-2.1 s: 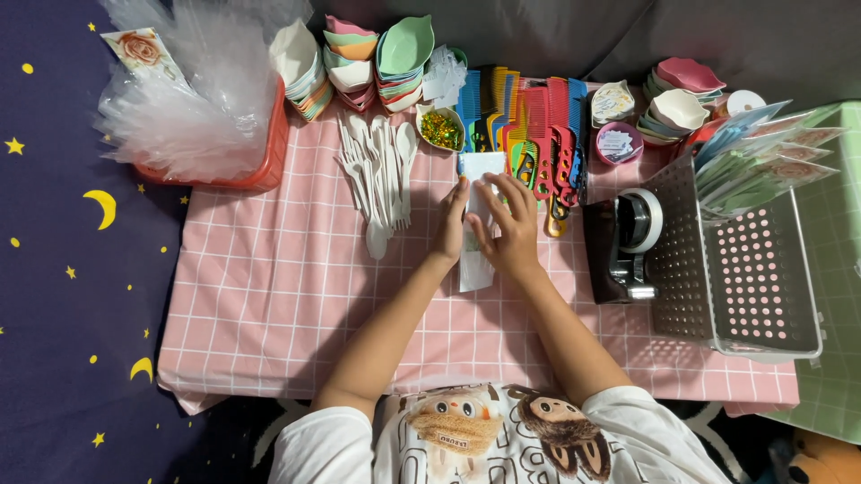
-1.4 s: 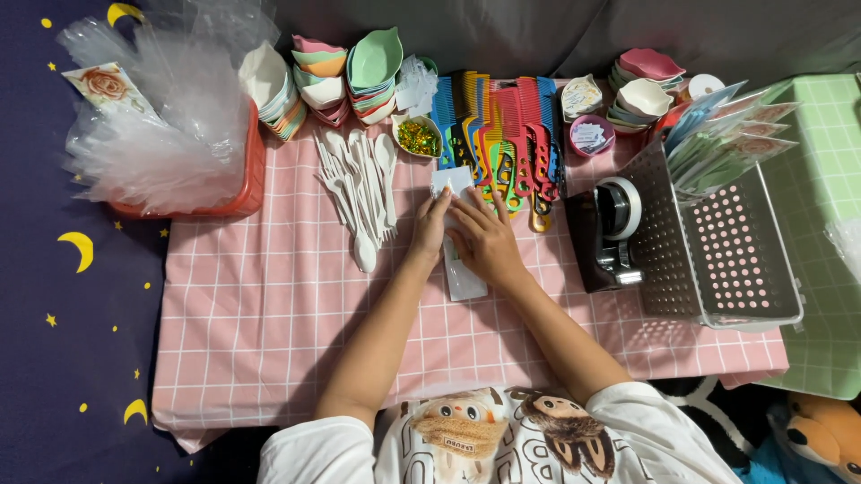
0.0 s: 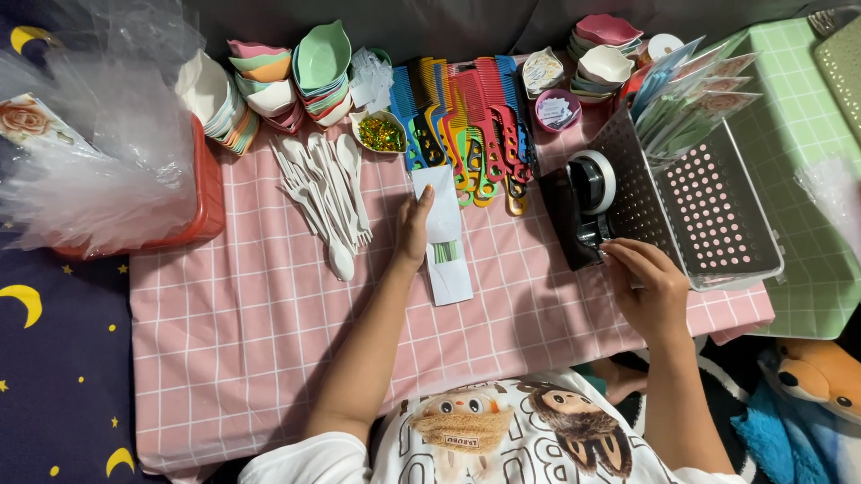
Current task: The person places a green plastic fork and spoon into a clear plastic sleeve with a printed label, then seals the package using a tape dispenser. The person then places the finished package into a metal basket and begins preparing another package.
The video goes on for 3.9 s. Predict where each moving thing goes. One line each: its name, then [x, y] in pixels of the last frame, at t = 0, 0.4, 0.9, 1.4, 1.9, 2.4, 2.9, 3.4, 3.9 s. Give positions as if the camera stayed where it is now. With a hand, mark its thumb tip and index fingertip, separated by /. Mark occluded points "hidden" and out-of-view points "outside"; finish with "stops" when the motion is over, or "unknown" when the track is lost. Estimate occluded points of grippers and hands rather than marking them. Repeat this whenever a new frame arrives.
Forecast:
right hand: [609, 255]/[603, 250] [645, 237]/[645, 230] [619, 257]/[621, 233] [628, 255]/[628, 232] [676, 307]/[698, 262] [692, 287]/[689, 283] [722, 258]/[727, 263] [465, 199]/[465, 196] [449, 190]/[443, 190]

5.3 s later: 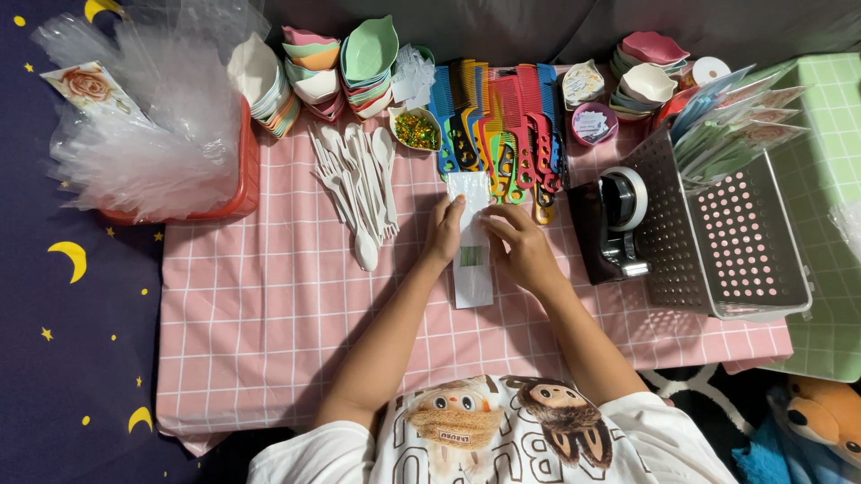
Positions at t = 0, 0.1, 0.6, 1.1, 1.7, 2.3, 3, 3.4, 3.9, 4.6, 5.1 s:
packaged green fork and spoon with label: [470, 241] [472, 239] [483, 240] [537, 241] [775, 171] [745, 153] stops
left hand: [458, 197]/[470, 201] [455, 199]/[465, 198] [437, 196]/[478, 173] [467, 233]/[492, 172] [511, 225]/[504, 193] [510, 232]/[505, 208] [498, 244]/[497, 221] [453, 286]/[446, 253] [416, 310]/[403, 277] [281, 66]/[158, 5] [251, 55]/outside
right hand: [492, 227]/[477, 223] [489, 226]/[479, 221] [468, 246]/[493, 209] [554, 243]/[571, 199] [772, 181]/[788, 172] [719, 182]/[725, 190] [529, 205]/[524, 211] [484, 218]/[479, 210] [476, 227]/[472, 205] stops

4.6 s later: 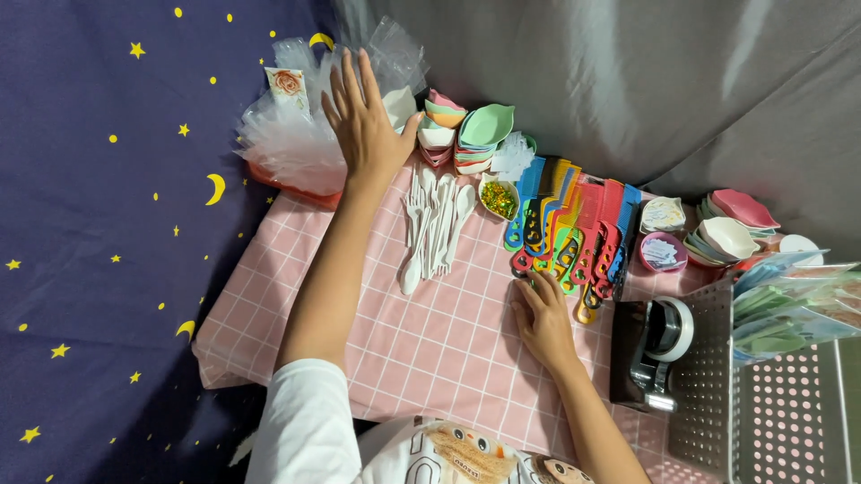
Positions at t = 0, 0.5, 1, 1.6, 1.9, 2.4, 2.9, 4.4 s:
clear plastic sleeve: hidden hidden [377, 57] [507, 194] [509, 292] [513, 322] [516, 327] [520, 335]
left hand: [419, 116]/[361, 53] [401, 102]/[364, 46] [380, 64]/[326, 14] [521, 236]/[482, 184] [531, 262]/[498, 221] [525, 275]/[526, 271] [532, 283]/[538, 275] [539, 291]/[541, 294]
right hand: [518, 301]/[517, 279] [517, 300]/[518, 279] [517, 301]/[518, 278] [527, 305]/[518, 278] [497, 312]/[523, 271] [538, 291]/[533, 285] [548, 289]/[540, 280] [550, 293]/[550, 296]

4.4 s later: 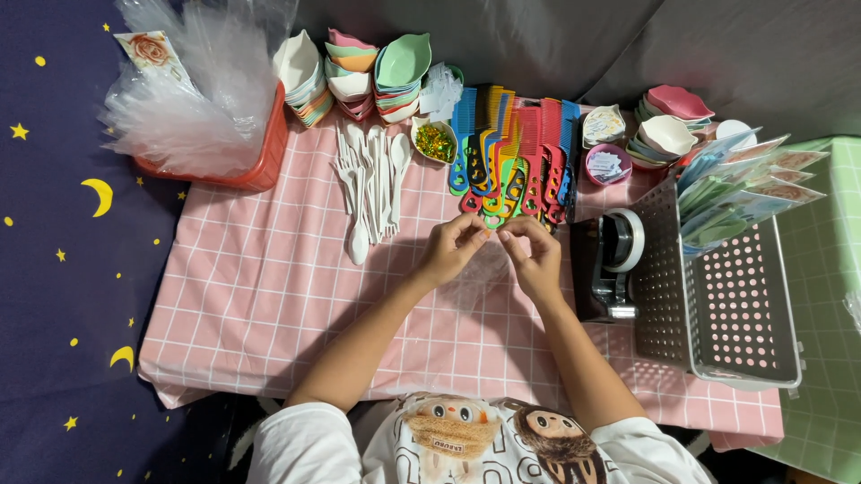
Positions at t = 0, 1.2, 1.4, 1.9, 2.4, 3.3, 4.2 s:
clear plastic sleeve: [478, 280] [471, 287] [464, 292] [458, 301] [464, 301] [469, 302] [469, 283]
left hand: [489, 231]/[491, 234] [460, 218]/[462, 192] [463, 219]/[469, 199] [484, 224]/[484, 223] [490, 240]/[477, 246] [488, 243]/[487, 239] [470, 232]/[475, 192]
right hand: [499, 231]/[499, 233] [519, 223]/[515, 212] [511, 225]/[518, 203] [489, 239]/[520, 196] [483, 248]/[503, 205] [487, 241]/[506, 201] [499, 236]/[514, 201]

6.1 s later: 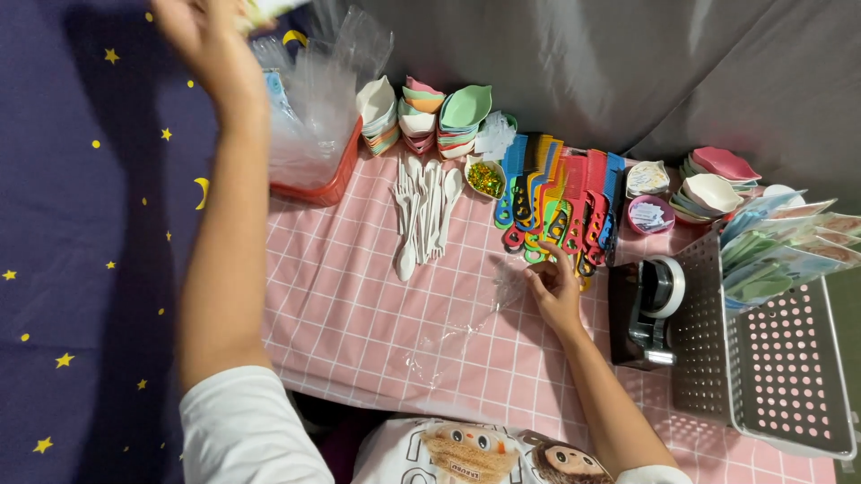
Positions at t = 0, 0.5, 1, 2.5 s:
clear plastic sleeve: [468, 325] [471, 305] [463, 307] [487, 313]
rose-printed label card: [269, 9] [506, 166] [502, 290] [536, 268]
left hand: outside [443, 176]/[432, 162] [513, 242]/[530, 227] [519, 273]/[536, 253]
right hand: [526, 271]/[539, 242] [540, 265]/[554, 240] [525, 296]/[538, 245] [558, 259]/[565, 228]

